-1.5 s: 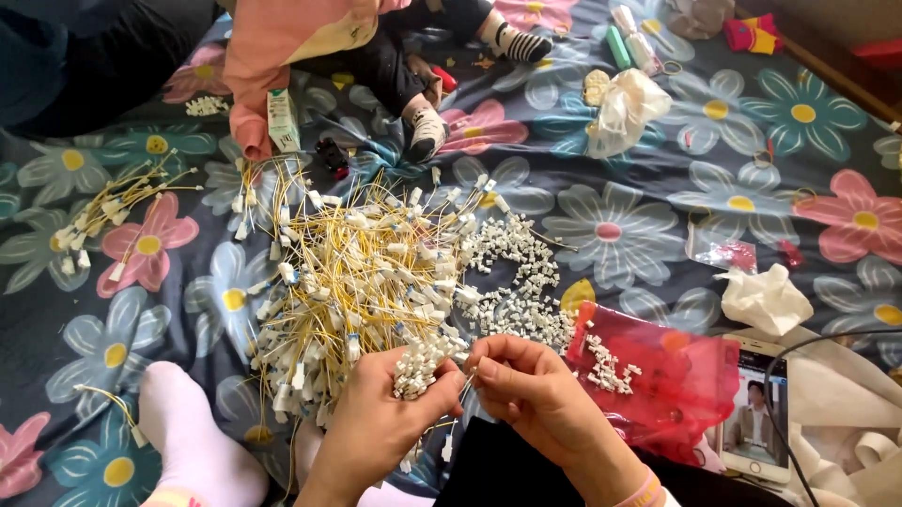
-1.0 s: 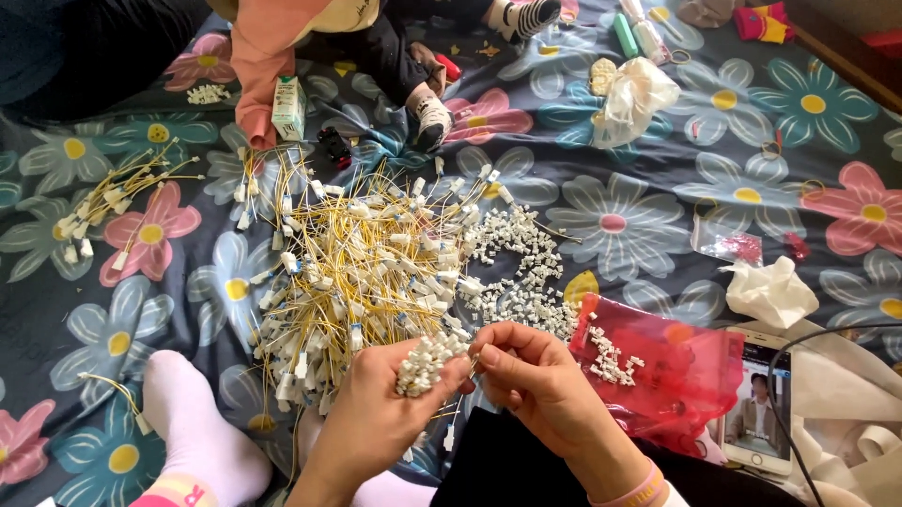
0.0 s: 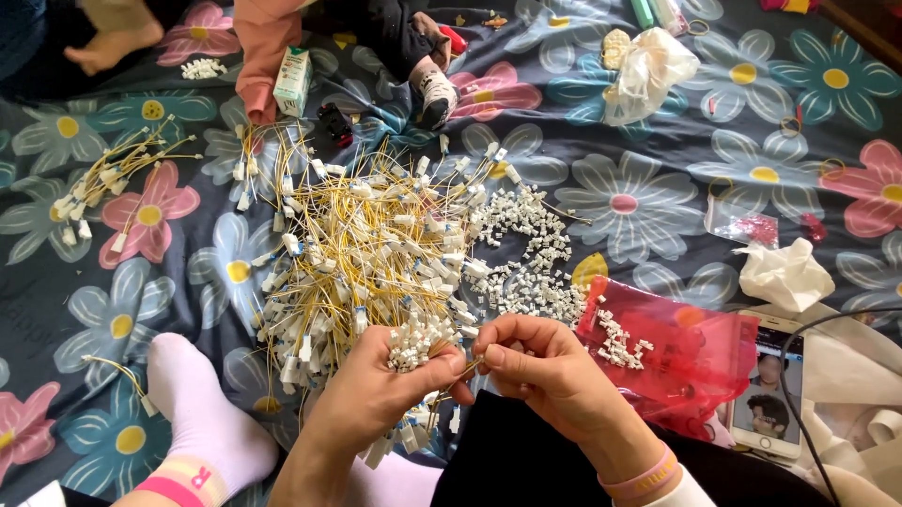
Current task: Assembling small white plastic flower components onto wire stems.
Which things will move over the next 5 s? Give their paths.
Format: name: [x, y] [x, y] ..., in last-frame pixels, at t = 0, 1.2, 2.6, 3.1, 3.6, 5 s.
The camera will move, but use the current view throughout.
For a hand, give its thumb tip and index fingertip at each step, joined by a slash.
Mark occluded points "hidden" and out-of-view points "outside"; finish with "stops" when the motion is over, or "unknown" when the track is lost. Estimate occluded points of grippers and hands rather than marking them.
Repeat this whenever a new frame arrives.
bundle of yellow wires with white connectors: [416, 352] [426, 363] [444, 367] [421, 353] [424, 359] [441, 366]
yellow wire with white connector: [468, 369] [504, 358] [490, 350] hidden hidden hidden
left hand: [465, 358]/[465, 385] [474, 364]/[452, 386] [487, 367]/[465, 403] [460, 344]/[448, 386] [468, 363]/[447, 403] [473, 382]/[447, 403]
right hand: [488, 354]/[482, 353] [498, 374]/[510, 407] [506, 337]/[499, 354] [496, 335]/[483, 315] [498, 344]/[482, 327] [492, 338]/[494, 369]

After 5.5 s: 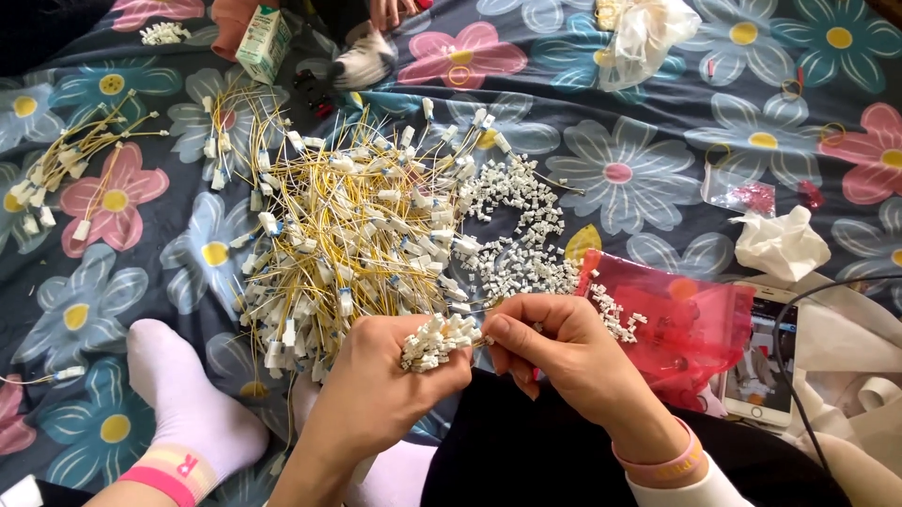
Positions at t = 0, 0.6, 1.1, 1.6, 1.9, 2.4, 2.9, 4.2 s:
bundle of yellow wires with white connectors: [435, 346] [435, 337] [344, 313] [418, 336] [425, 333] [398, 310] [406, 315] [432, 337]
yellow wire with white connector: hidden hidden [421, 375] [462, 319] [468, 320] [455, 333] [452, 333] hidden
left hand: [468, 361]/[441, 385] [471, 336]/[463, 367] [398, 303]/[404, 313] [454, 348]/[436, 362] [460, 342]/[449, 352] [453, 303]/[463, 299] [457, 315]/[456, 314] [477, 336]/[465, 361]
right hand: [490, 320]/[488, 347] [480, 317]/[480, 343] [436, 378]/[444, 376] [494, 322]/[472, 310] [488, 317]/[470, 296] [445, 355]/[466, 381] [447, 341]/[449, 360] [504, 293]/[489, 300]

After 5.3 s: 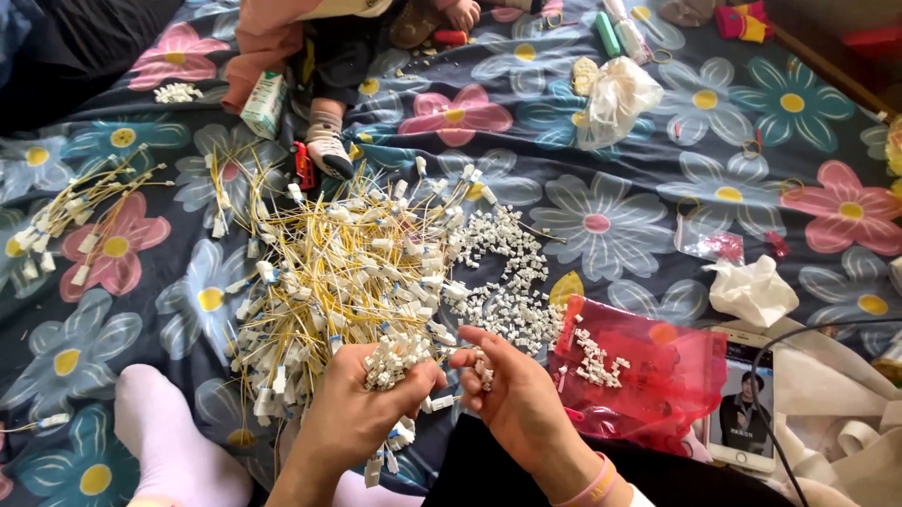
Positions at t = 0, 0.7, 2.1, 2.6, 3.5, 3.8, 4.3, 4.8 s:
bundle of yellow wires with white connectors: [396, 369] [399, 380] [403, 370] [365, 347] [396, 363] [369, 350] [400, 383] [418, 373]
yellow wire with white connector: hidden hidden hidden [430, 373] [471, 373] [440, 405] [454, 461] [476, 465]
left hand: [432, 367]/[437, 392] [444, 384]/[444, 408] [446, 380]/[444, 387] [410, 342]/[424, 360] [445, 353]/[444, 352] [416, 338]/[417, 338] [456, 388]/[452, 420] [469, 370]/[461, 406]
right hand: [481, 347]/[459, 333] [473, 356]/[455, 359] [462, 379]/[444, 369] [447, 412]/[442, 393] [480, 383]/[471, 361] [439, 412]/[446, 432] [479, 362]/[457, 365] [501, 356]/[482, 361]

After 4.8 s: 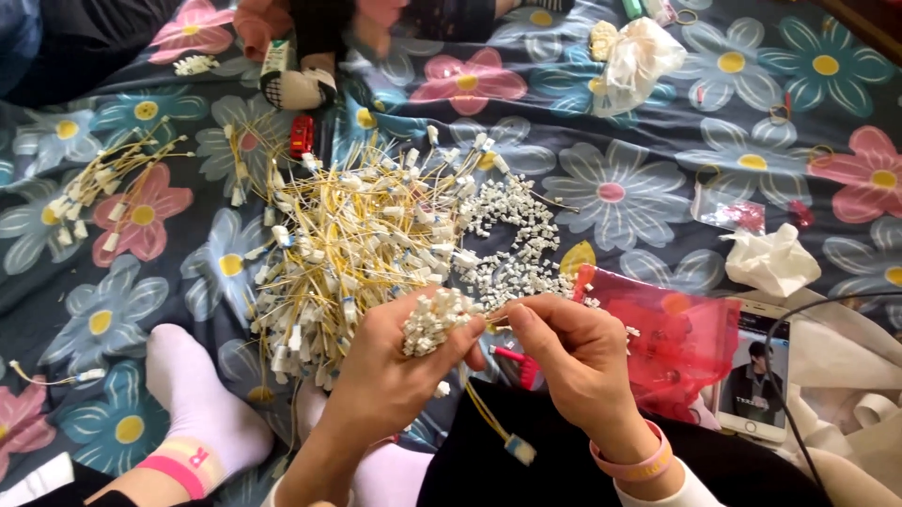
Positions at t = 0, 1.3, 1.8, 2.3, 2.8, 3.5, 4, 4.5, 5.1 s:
bundle of yellow wires with white connectors: [434, 327] [444, 330] [443, 298] [415, 317] [406, 328] [412, 340] [408, 348] [394, 350] [343, 377]
yellow wire with white connector: [490, 415] [443, 415] [416, 411] [400, 444] [397, 471] [407, 480] [381, 488] [360, 481] outside
left hand: [484, 324]/[476, 359] [488, 313]/[483, 372] [495, 296]/[490, 333] [477, 309]/[476, 346] [463, 320]/[464, 383] [466, 329]/[467, 389] [463, 339]/[461, 407] [450, 343]/[423, 404] [392, 376]/[379, 418]
right hand: [516, 313]/[497, 319] [514, 305]/[503, 318] [520, 319]/[510, 315] [514, 330]/[500, 315] [504, 333]/[492, 327] [504, 332]/[499, 335] [497, 325]/[490, 339] [472, 328]/[468, 342] [468, 350]/[458, 335]

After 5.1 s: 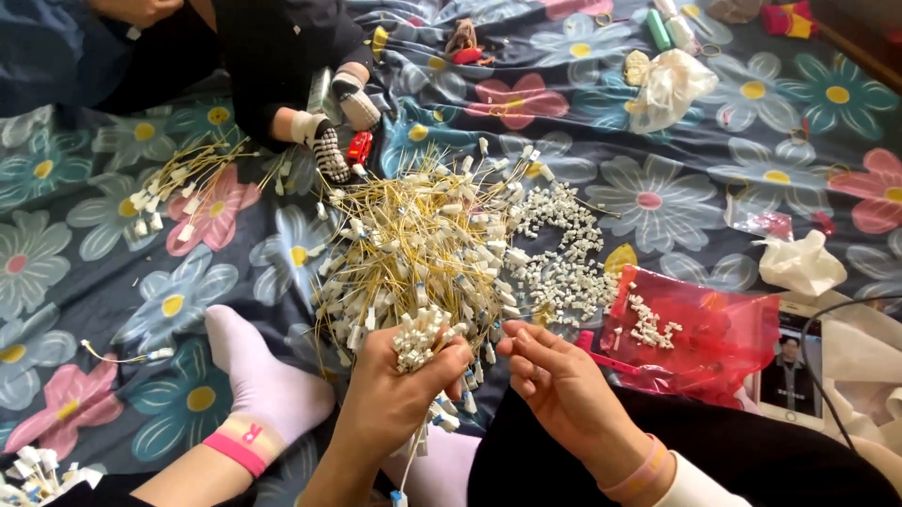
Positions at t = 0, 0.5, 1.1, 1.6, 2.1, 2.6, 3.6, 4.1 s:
bundle of yellow wires with white connectors: [424, 348] [443, 369] [443, 372] [451, 370] [487, 358] [480, 358] [469, 362] [475, 354]
left hand: [467, 349]/[456, 384] [486, 376]/[472, 423] [489, 374]/[478, 405] [499, 373]/[481, 420] [523, 364]/[508, 411] [521, 362]/[505, 420] [515, 362]/[510, 389] [522, 352]/[516, 363]
right hand: [517, 340]/[505, 328] [515, 361]/[496, 362] [512, 360]/[503, 371] [513, 364]/[504, 368] [540, 357]/[533, 358] [538, 358]/[530, 363] [536, 351]/[528, 358] [545, 345]/[534, 346]

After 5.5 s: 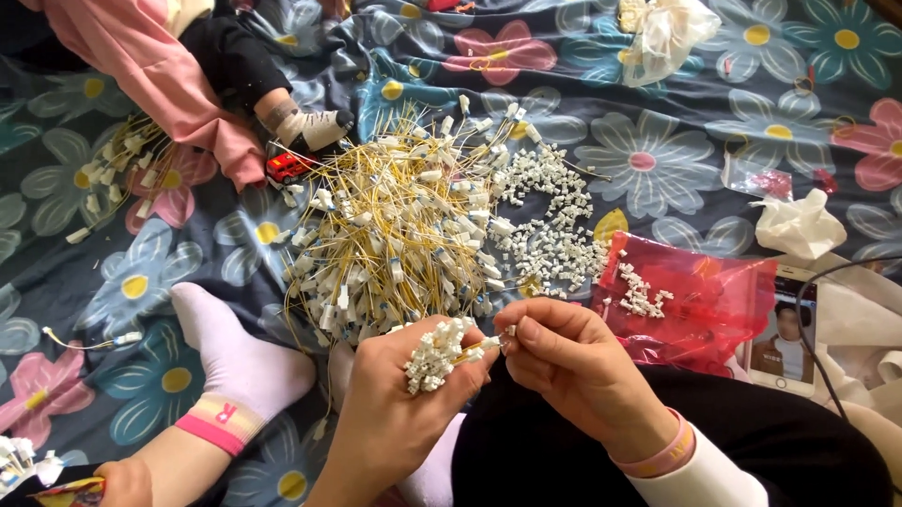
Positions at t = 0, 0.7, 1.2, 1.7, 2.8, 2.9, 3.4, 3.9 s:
bundle of yellow wires with white connectors: [440, 356] [451, 359] [462, 345] [434, 340] [335, 311] [337, 303] [390, 288] [428, 298]
yellow wire with white connector: hidden hidden hidden hidden [473, 255] [472, 257] [480, 274] [481, 311]
left hand: [483, 359]/[482, 356] [480, 359]/[474, 339] [494, 340]/[492, 338] [491, 354]/[460, 355] [362, 273]/[376, 275] [368, 268]/[384, 289] [445, 280]/[438, 288] [483, 294]/[475, 296]
right hand: [523, 329]/[499, 321] [513, 336]/[516, 312] [514, 329]/[528, 309] [513, 342]/[525, 317] [474, 256]/[480, 267] [474, 259]/[473, 274] [475, 285]/[490, 284] [475, 330]/[499, 320]

